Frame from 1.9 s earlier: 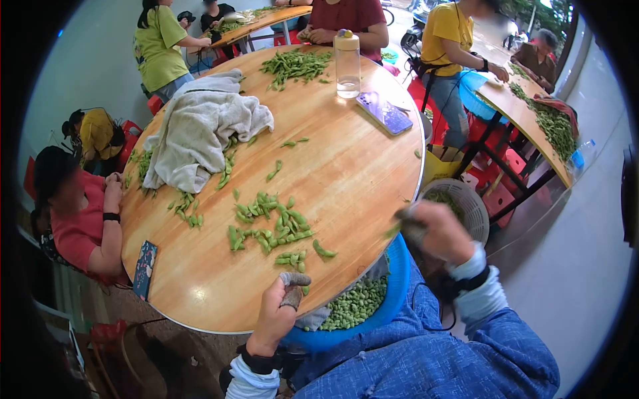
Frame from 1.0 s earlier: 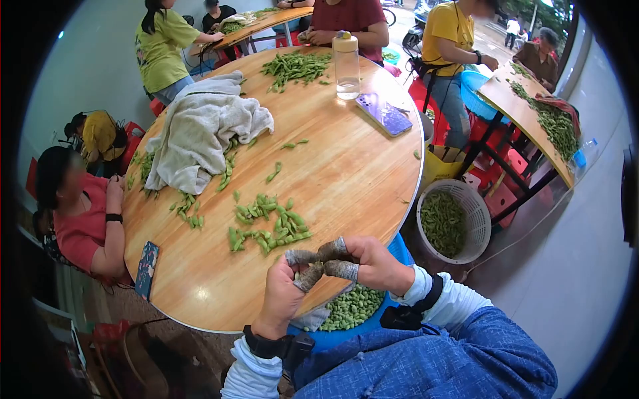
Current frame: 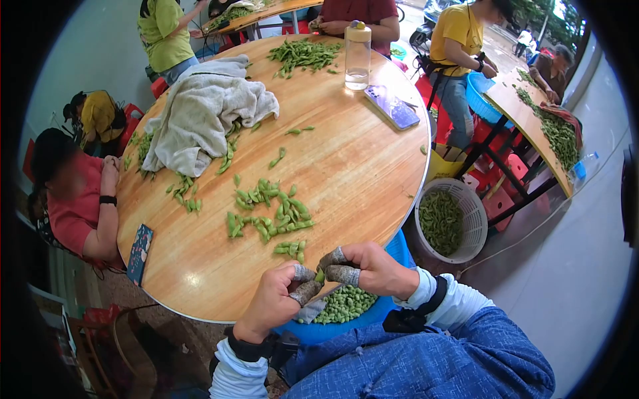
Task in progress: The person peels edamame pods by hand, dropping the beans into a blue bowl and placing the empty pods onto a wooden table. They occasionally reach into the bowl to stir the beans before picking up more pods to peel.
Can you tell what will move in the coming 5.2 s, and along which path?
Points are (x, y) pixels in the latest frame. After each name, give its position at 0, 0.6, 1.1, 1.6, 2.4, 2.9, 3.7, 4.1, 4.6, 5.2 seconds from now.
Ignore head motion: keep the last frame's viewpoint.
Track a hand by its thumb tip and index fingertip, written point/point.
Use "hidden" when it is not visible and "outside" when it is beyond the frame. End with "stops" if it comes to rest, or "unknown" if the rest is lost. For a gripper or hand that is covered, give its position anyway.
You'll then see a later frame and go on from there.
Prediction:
green edamame pod: (319, 276) (323, 282) (318, 277) (316, 270) (308, 256) (304, 260) (311, 275) (305, 270) (328, 280) (337, 295)
left hand: (317, 289)/(318, 281) (321, 297)/(321, 288) (322, 282)/(314, 269) (314, 278)/(313, 267) (302, 261)/(299, 244) (300, 264)/(296, 246) (303, 275)/(300, 261) (302, 266)/(297, 249) (331, 290)/(318, 258) (340, 309)/(331, 272)
right hand: (329, 274)/(323, 271) (332, 279)/(325, 281) (329, 270)/(324, 270) (325, 272)/(322, 269) (312, 265)/(307, 260) (314, 272)/(307, 256) (319, 268)/(313, 275) (318, 272)/(316, 264) (333, 280)/(328, 277) (345, 282)/(339, 291)

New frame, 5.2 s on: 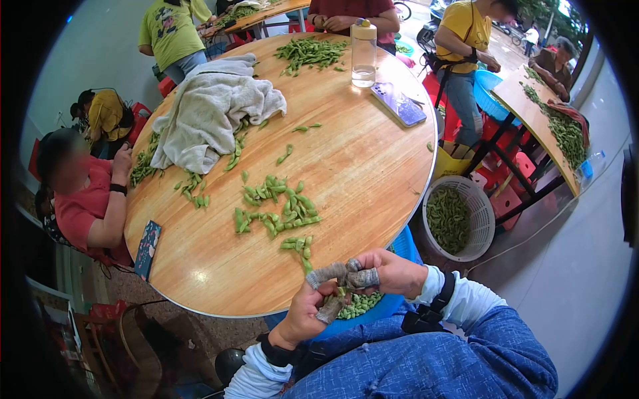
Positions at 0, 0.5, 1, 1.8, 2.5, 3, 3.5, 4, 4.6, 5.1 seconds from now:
green edamame pod: (341, 290) (335, 280) (325, 268) (317, 261) (320, 257) (318, 258) (323, 269) hidden hidden hidden
green edamame pod: hidden hidden hidden hidden hidden hidden hidden (303, 244) (306, 236) (314, 251)
left hand: (345, 305)/(336, 268) (336, 291)/(320, 256) (325, 276)/(313, 256) (315, 264)/(314, 253) (318, 265)/(312, 252) (317, 272)/(315, 264) (316, 276)/(318, 266) (353, 317)/(351, 304) (306, 242)/(300, 225) (310, 257)/(300, 234)
right hand: (350, 277)/(344, 286) (353, 280)/(339, 274) (337, 275)/(333, 266) (327, 262)/(318, 258) (328, 259)/(322, 252) (324, 261)/(319, 263) (329, 267)/(324, 264) (477, 200)/(475, 190) (356, 247)/(348, 240) (321, 253)/(316, 255)

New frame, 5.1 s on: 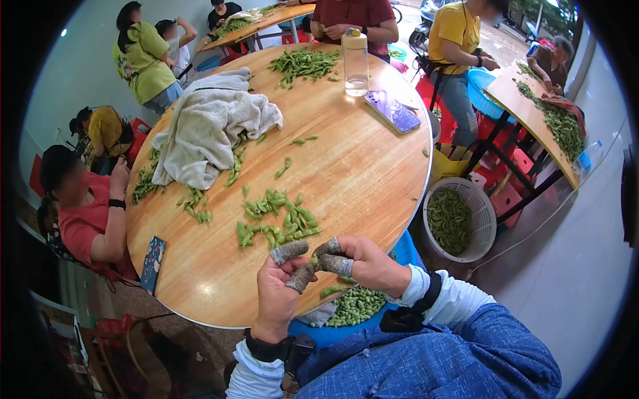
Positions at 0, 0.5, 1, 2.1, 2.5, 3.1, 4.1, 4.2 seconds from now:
green edamame pod: (315, 261) (317, 266) (315, 268) (312, 275) (320, 266) stops
left hand: (311, 268)/(300, 245) (315, 274)/(301, 249) (312, 271)/(307, 263) (311, 278)/(311, 269) (303, 272)/(308, 262) (320, 275)/(323, 276) (321, 277)/(312, 270) (318, 275)/(313, 269)
right hand: (321, 263)/(317, 266) (324, 266)/(319, 270) (322, 264)/(319, 266) (329, 278)/(324, 269) (329, 257)/(325, 260) (329, 270)/(320, 270) (324, 272)/(318, 273) (324, 272)/(317, 272)

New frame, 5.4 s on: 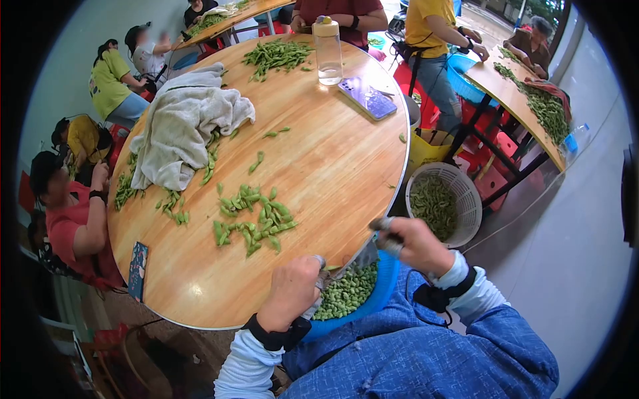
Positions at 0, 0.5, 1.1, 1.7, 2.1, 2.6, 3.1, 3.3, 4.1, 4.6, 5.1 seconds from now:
green edamame pod: (321, 271) (313, 266) (304, 262) (303, 260) (294, 258) (296, 261) (293, 261) (287, 262) (293, 261) (286, 270) hidden
left hand: (320, 272)/(320, 262) (316, 276)/(312, 264) (310, 276)/(299, 270) (314, 282)/(299, 270) (287, 263)/(294, 267) (295, 266)/(294, 270) (285, 264)/(290, 269) (283, 260)/(287, 262) (284, 270)/(283, 261) (284, 269)/(289, 261) (309, 284)/(301, 277)
right hand: (381, 243)/(373, 230) (319, 261)/(308, 256) (316, 261)/(308, 260) (311, 256)/(310, 256) (304, 260)/(297, 261) (301, 269)/(298, 265) (302, 270)/(299, 266) (304, 274)/(302, 266) (307, 262)/(308, 256) (307, 280)/(303, 273) (384, 226)/(380, 213)

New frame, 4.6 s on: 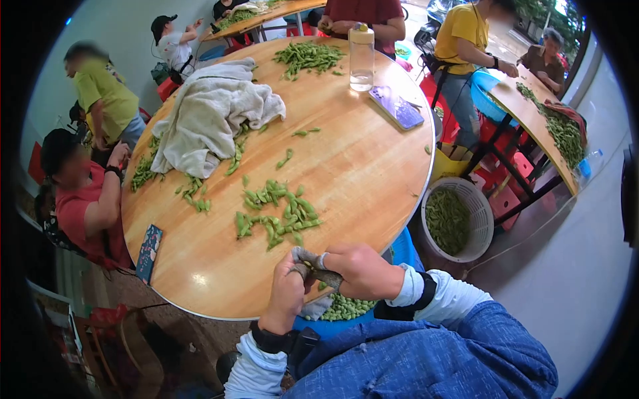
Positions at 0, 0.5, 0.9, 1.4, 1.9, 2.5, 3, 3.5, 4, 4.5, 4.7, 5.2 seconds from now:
green edamame pod: (323, 285) (323, 285) (323, 285) (390, 217) hidden hidden hidden hidden hidden hidden hidden hidden
left hand: (306, 264)/(313, 257) (329, 282)/(322, 274) (310, 272)/(311, 263) (346, 329)/(357, 319) (339, 321)/(344, 310) (315, 338)/(319, 333) (268, 339)/(271, 337) (275, 319)/(276, 313) (299, 279)/(299, 270) (315, 277)/(311, 258) (314, 276)/(307, 256) (316, 278)/(304, 256)
right hand: (331, 276)/(327, 270) (408, 231)/(406, 218) (357, 278)/(347, 260) (403, 223)/(400, 217) (387, 214)/(386, 206) (403, 272)/(406, 268) (402, 269)/(393, 260) (321, 261)/(308, 252) (458, 238)/(458, 231) (451, 292)/(451, 288) (420, 313)/(418, 311) (411, 319)/(409, 319)

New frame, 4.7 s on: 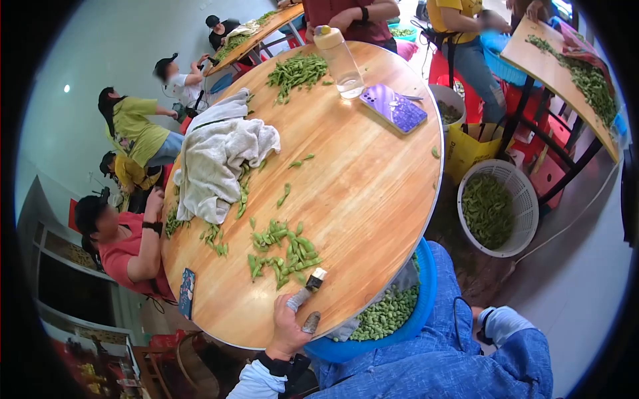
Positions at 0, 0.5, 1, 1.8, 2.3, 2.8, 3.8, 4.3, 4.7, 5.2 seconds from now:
handful of edamame pods: (214, 238) (214, 238) (214, 238) (214, 238) (214, 238) (214, 238) (214, 238) (215, 228) (253, 234) (266, 266)
handful of edamame pods: (242, 201) (242, 201) (242, 201) (242, 201) (242, 201) (242, 201) (242, 201) (242, 204) (259, 233) (291, 248)
left hand: (317, 314)/(307, 296) (320, 315)/(307, 295) (316, 305)/(309, 290) (301, 314)/(302, 329) (311, 308)/(305, 294) (315, 314)/(307, 297) (215, 273)/(204, 263) (219, 227)/(212, 220) (258, 247)/(252, 230) (244, 282)/(242, 273)
right hand: (464, 317)/(462, 315) (452, 327)/(451, 326) (449, 325)/(447, 326) (456, 325)/(455, 327) (456, 320)/(456, 322) (474, 285)/(472, 286) (286, 178)/(295, 164) (250, 199)/(251, 186) (274, 244)/(272, 239) (359, 176)/(358, 156)

